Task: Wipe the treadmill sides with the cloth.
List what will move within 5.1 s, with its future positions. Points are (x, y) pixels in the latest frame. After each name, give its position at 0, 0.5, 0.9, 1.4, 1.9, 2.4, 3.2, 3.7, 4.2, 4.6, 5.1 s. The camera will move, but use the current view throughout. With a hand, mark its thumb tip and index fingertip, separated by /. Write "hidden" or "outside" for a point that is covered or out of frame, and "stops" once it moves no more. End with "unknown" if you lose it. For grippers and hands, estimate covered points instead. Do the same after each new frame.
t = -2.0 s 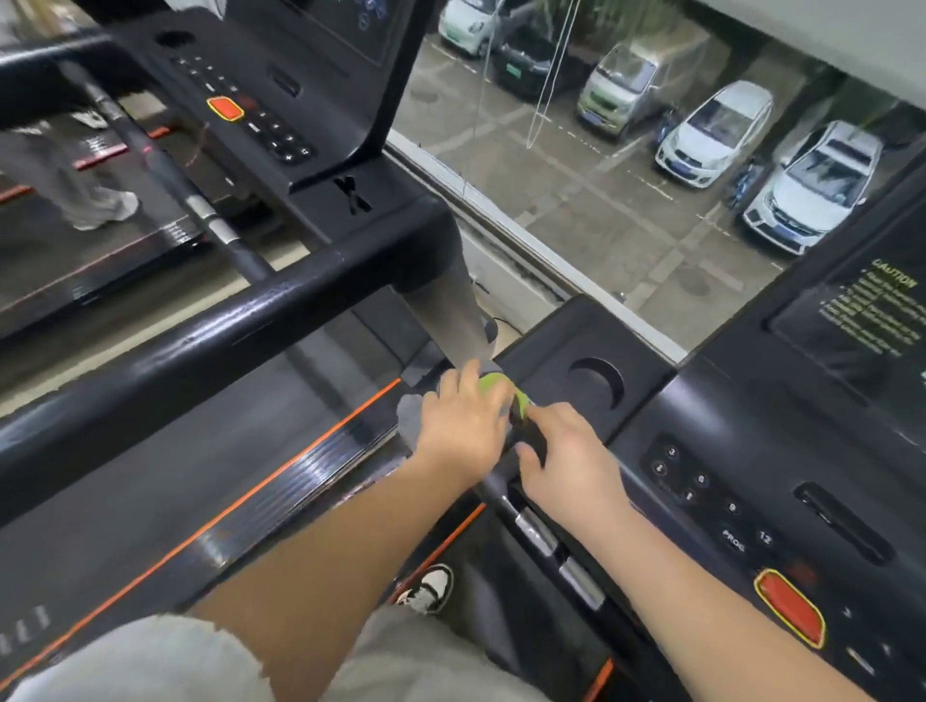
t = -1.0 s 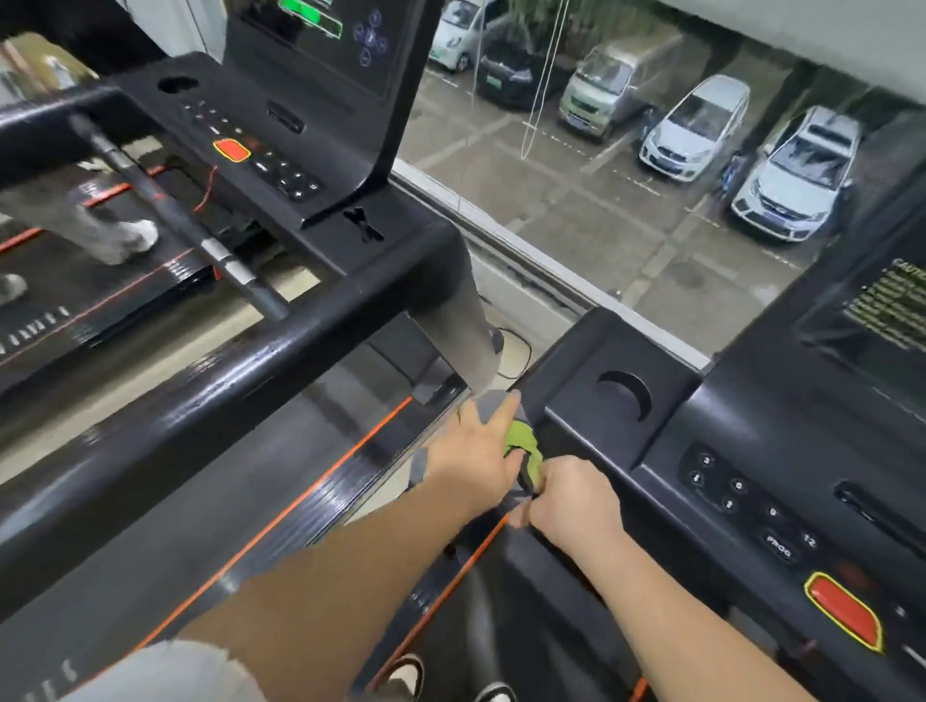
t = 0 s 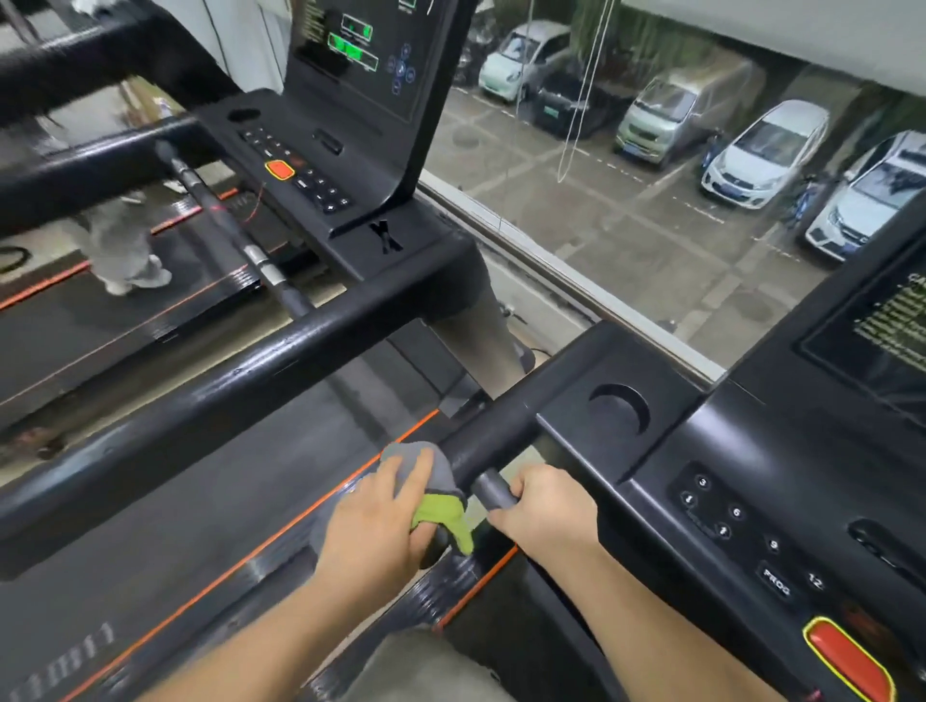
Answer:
gray and green cloth: (420, 499) (484, 448) (478, 454) (350, 551) (347, 533) (308, 560) (264, 578) (284, 558) (162, 662) outside outside
left hand: (429, 532)/(423, 463) (502, 457)/(484, 402) (480, 447)/(462, 407) (367, 575)/(370, 497) (362, 592)/(363, 503) (258, 562)/(278, 513) (145, 588)/(172, 559) (110, 659)/(131, 638) outside/(52, 701) outside outside
right hand: (495, 504)/(521, 505) (497, 501)/(522, 513) (495, 500)/(511, 506) (492, 506)/(506, 506) (395, 545)/(407, 503) (338, 563)/(354, 511) (201, 647)/(236, 600) (244, 575)/(282, 583) (150, 655)/(199, 644) outside outside

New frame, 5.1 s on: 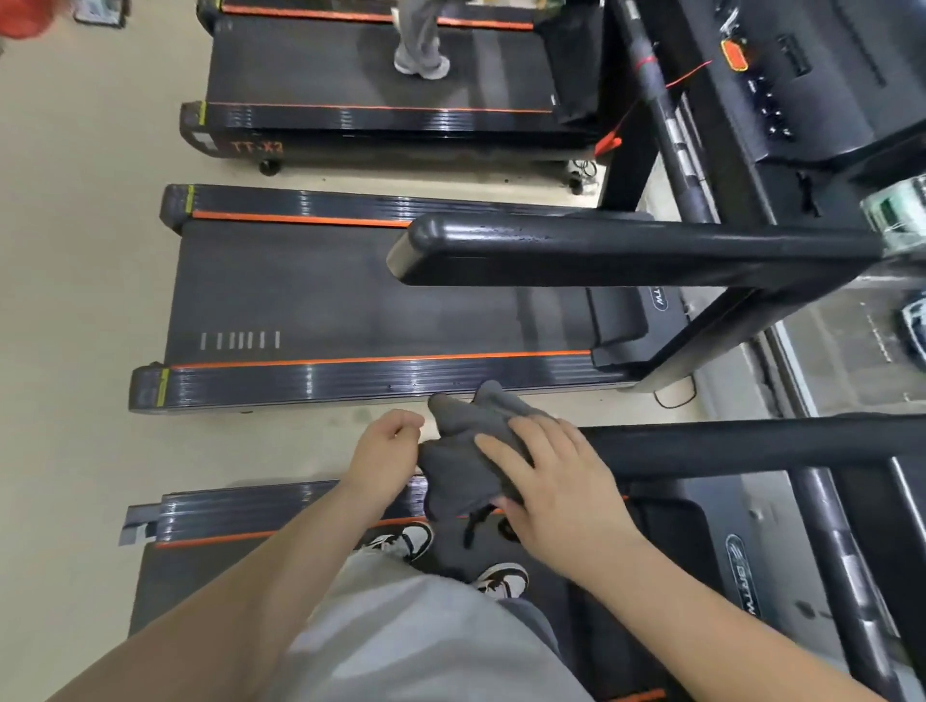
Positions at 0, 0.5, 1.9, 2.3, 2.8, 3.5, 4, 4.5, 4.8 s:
gray and green cloth: (472, 452) (459, 443) (563, 423) (644, 423) (776, 476) (662, 469) (494, 480) (657, 470) (570, 417)
left hand: (411, 423)/(428, 423) (382, 432)/(397, 425) (498, 386)/(505, 401) (590, 394)/(598, 384) (659, 421)/(666, 403) (549, 399)/(556, 392) (482, 383)/(493, 385) (515, 412)/(525, 408) (506, 426)/(512, 394)
right hand: (498, 503)/(490, 440) (436, 467)/(465, 436) (584, 427)/(596, 429) (600, 451)/(621, 424) (807, 425)/(762, 474) (702, 444)/(665, 486) (553, 437)/(487, 463) (634, 444)/(658, 480) (507, 472)/(535, 427)

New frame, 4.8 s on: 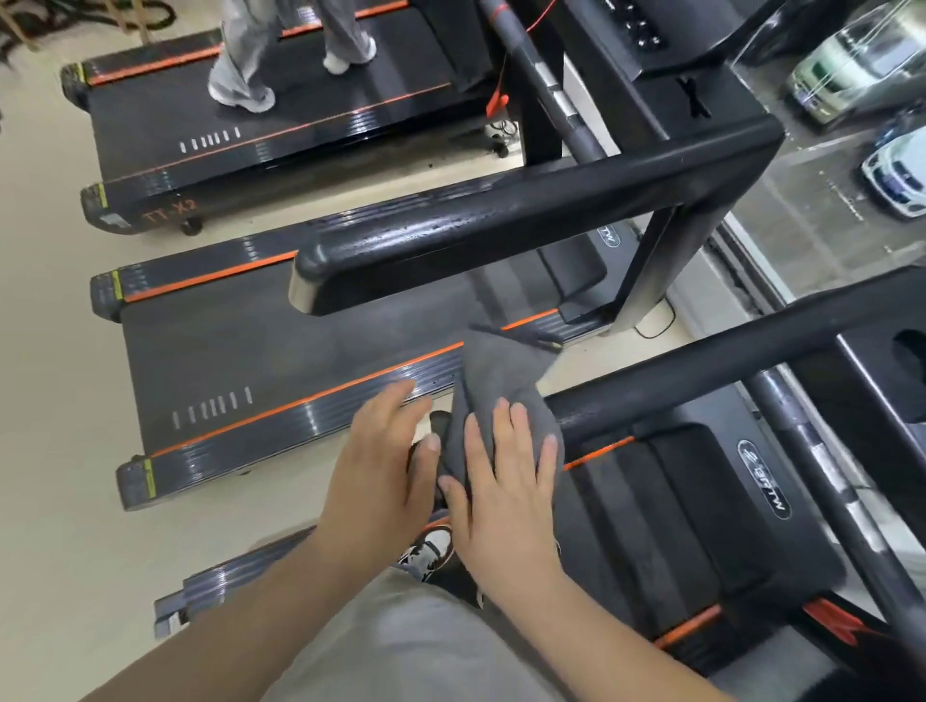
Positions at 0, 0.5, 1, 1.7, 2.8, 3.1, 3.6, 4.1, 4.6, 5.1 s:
gray and green cloth: (499, 402) (540, 460) (447, 474) (466, 468) (791, 343) (786, 402) (772, 447) (806, 444) (815, 453) (806, 465)
left hand: (426, 436)/(429, 401) (613, 422)/(548, 394) (469, 493)/(450, 417) (498, 499)/(481, 403) (802, 377)/(803, 332) (833, 447)/(810, 422) (846, 439)/(787, 417) (840, 452)/(818, 439) (858, 480)/(840, 461) (828, 456)/(802, 450)
right hand: (450, 478)/(470, 422) (641, 433)/(622, 413) (548, 479)/(529, 404) (540, 452)/(538, 390) (859, 488)/(871, 454) (872, 556)/(873, 517) (867, 557)/(882, 545) (874, 557)/(882, 549) (871, 558)/(878, 551) (872, 558)/(885, 557)

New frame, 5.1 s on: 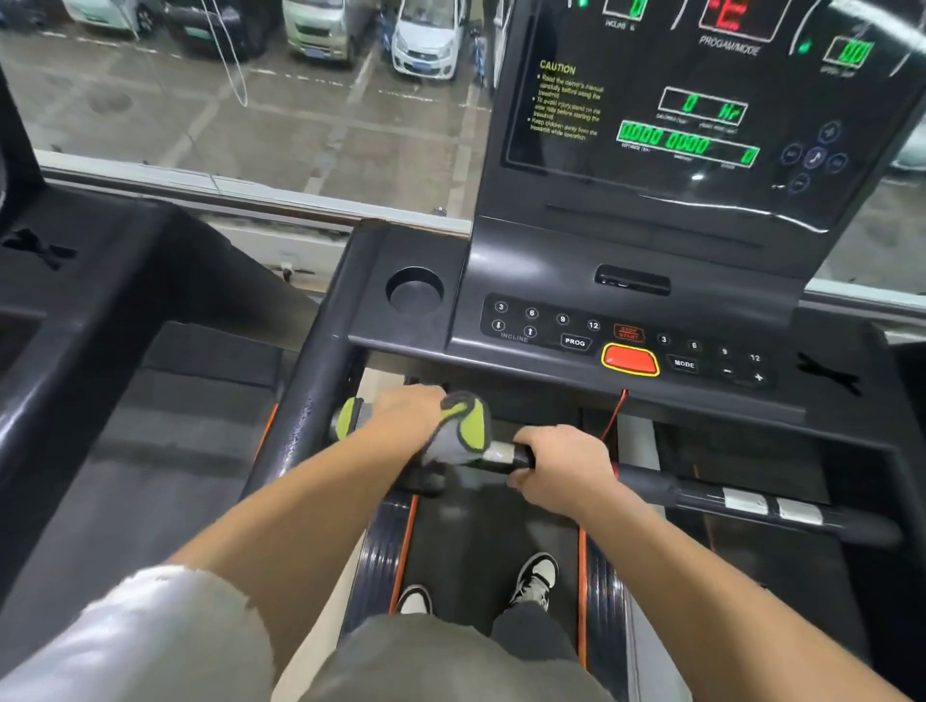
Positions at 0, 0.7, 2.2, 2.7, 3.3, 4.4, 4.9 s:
gray and green cloth: (441, 431) (417, 447) (429, 444) (525, 455) (538, 458) (411, 426) (387, 420)
left hand: (442, 414)/(433, 421) (430, 464)/(423, 426) (409, 477)/(429, 418) (557, 493)/(562, 436) (538, 504)/(551, 467) (426, 448)/(417, 421) (395, 458)/(381, 417)
right hand: (512, 471)/(521, 454) (510, 469)/(516, 444) (509, 475)/(520, 443) (585, 486)/(586, 418) (602, 505)/(608, 467) (605, 505)/(611, 469) (604, 512)/(616, 476)

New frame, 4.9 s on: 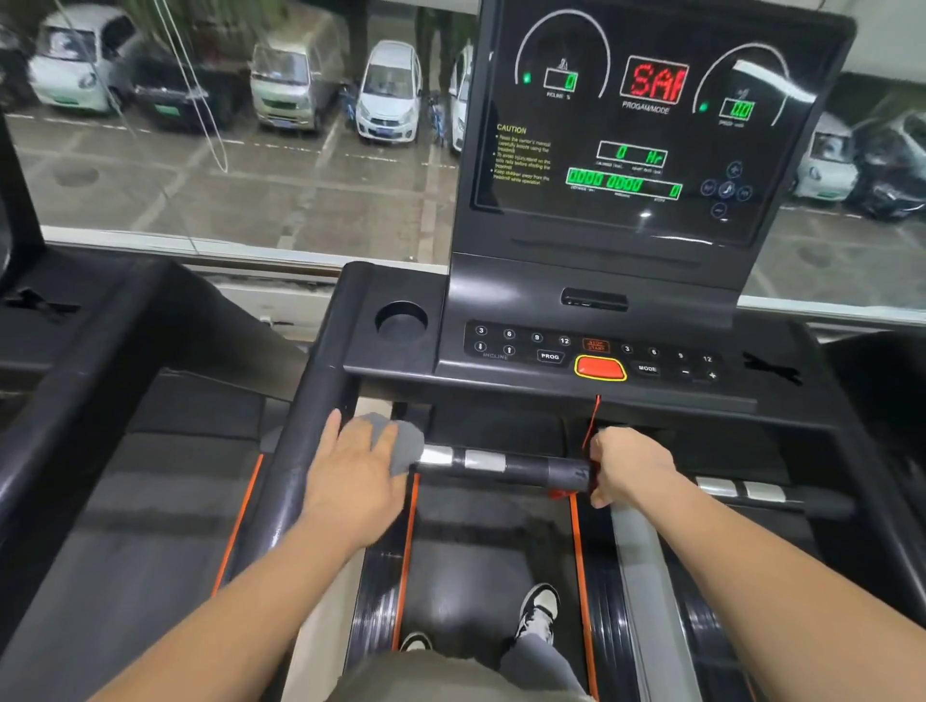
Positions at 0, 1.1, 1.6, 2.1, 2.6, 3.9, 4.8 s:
gray and green cloth: (385, 440) (433, 452) (562, 465) (564, 485) (574, 490) (575, 488) (582, 469)
left hand: (395, 474)/(378, 439) (446, 450)/(438, 442) (578, 506)/(560, 453) (581, 434)/(545, 448) (584, 444)/(553, 446) (582, 438)/(553, 449) (583, 460)/(566, 477)
right hand: (592, 508)/(600, 474) (587, 488)/(588, 452) (640, 487)/(635, 463) (645, 490)/(647, 468) (646, 488)/(646, 468) (644, 486)/(640, 468) (624, 504)/(613, 464)

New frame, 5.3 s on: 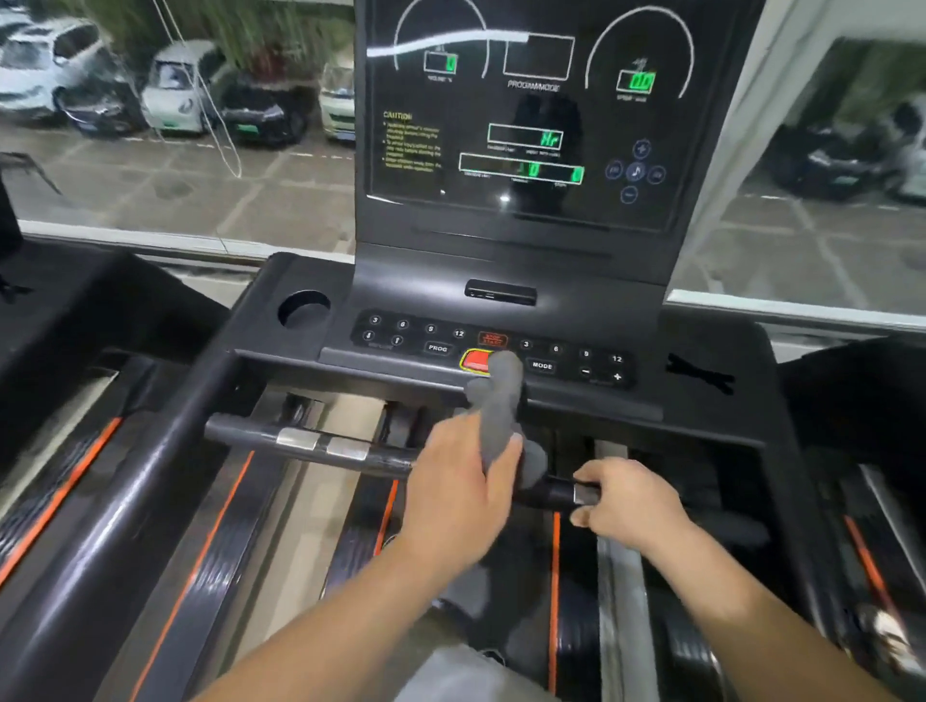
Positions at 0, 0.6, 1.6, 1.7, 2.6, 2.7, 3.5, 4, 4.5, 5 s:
gray and green cloth: (499, 420) (540, 467) (542, 489) (550, 474) (570, 569) (562, 594) (644, 535) (574, 509) (552, 490) (581, 505)
left hand: (510, 437)/(502, 433) (560, 445)/(531, 453) (563, 437)/(540, 452) (562, 451)/(539, 457) (561, 550)/(568, 549) (559, 554)/(568, 554) (546, 477)/(546, 463) (526, 496)/(514, 462) (506, 495)/(507, 474) (521, 494)/(515, 459)
right hand: (572, 516)/(570, 472) (598, 508)/(581, 487) (603, 513)/(609, 470) (604, 512)/(609, 470) (613, 512)/(605, 480) (603, 511)/(611, 473) (683, 488)/(670, 502) (577, 556)/(581, 482) (572, 461)/(583, 470) (601, 468)/(588, 471)

